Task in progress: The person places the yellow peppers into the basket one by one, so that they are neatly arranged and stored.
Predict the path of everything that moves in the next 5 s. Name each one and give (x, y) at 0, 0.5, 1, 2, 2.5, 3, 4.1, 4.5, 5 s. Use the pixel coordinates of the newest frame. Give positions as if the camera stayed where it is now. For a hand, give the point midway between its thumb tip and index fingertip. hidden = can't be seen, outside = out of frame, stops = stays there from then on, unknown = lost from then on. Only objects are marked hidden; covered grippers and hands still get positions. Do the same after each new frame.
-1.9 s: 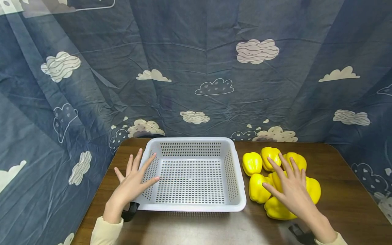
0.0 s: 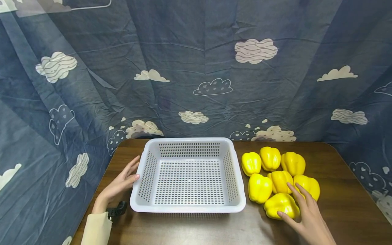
yellow bell pepper: (281, 206) (281, 206) (281, 206) (279, 206) (287, 204) (277, 188) (235, 168) (222, 165) (203, 160)
left hand: (145, 166) (151, 166) stops
right hand: (286, 196) (285, 203) (285, 205) (283, 203) (291, 202) (280, 188) (239, 166) (226, 164) (207, 159)

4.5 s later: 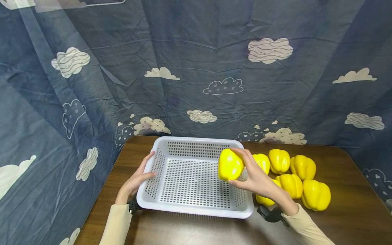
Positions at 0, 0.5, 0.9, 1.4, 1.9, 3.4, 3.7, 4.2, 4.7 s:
yellow bell pepper: (231, 165) (212, 160) (197, 157) (183, 155) (174, 157) (169, 163) stops
right hand: (234, 164) (216, 159) (201, 156) (188, 154) (179, 156) (174, 160) (176, 157) (181, 152) (190, 147)

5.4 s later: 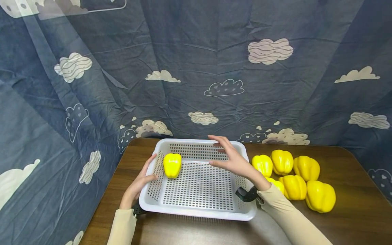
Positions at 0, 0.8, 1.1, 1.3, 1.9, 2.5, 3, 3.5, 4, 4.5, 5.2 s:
yellow bell pepper: (273, 189) (273, 189) (273, 189) (273, 189) (273, 189) (273, 189) (273, 189) (269, 193) (269, 193) (271, 188) (269, 179)
right hand: (214, 148) (246, 155) (257, 161) (263, 165) (274, 176) (278, 184) (275, 188) (273, 192) (273, 192) (275, 186) (276, 177)

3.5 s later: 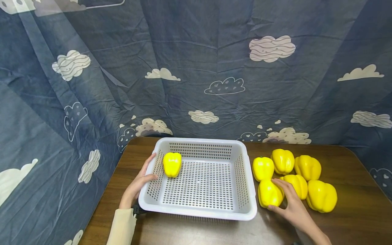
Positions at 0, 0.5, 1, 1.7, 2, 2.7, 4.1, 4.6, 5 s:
yellow bell pepper: (270, 193) (270, 193) (272, 188) (271, 179) (270, 174) (258, 166) (214, 154) (202, 152) (195, 152)
right hand: (274, 192) (273, 191) (276, 185) (277, 176) (275, 171) (262, 163) (220, 152) (207, 149) (200, 150)

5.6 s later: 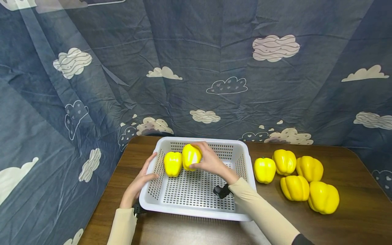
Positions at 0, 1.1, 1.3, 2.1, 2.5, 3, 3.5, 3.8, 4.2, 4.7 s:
yellow bell pepper: (192, 157) (191, 165) stops
right hand: (196, 155) (195, 162) (195, 162) (199, 155) (206, 151) (217, 148) (228, 149) (239, 149) (251, 151) (263, 155)

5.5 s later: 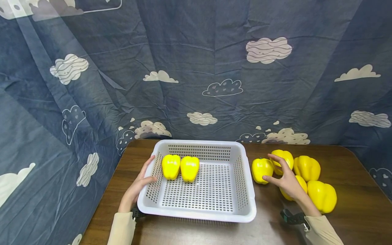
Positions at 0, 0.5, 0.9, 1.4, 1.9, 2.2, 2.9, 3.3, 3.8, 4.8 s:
yellow bell pepper: (262, 171) (262, 171) (262, 170) (261, 171) (260, 171) (260, 171) (265, 165) (264, 161) (259, 157) (235, 152)
right hand: (271, 164) (268, 166) (267, 167) (266, 169) (266, 169) (266, 169) (271, 163) (271, 159) (267, 155) (242, 151)

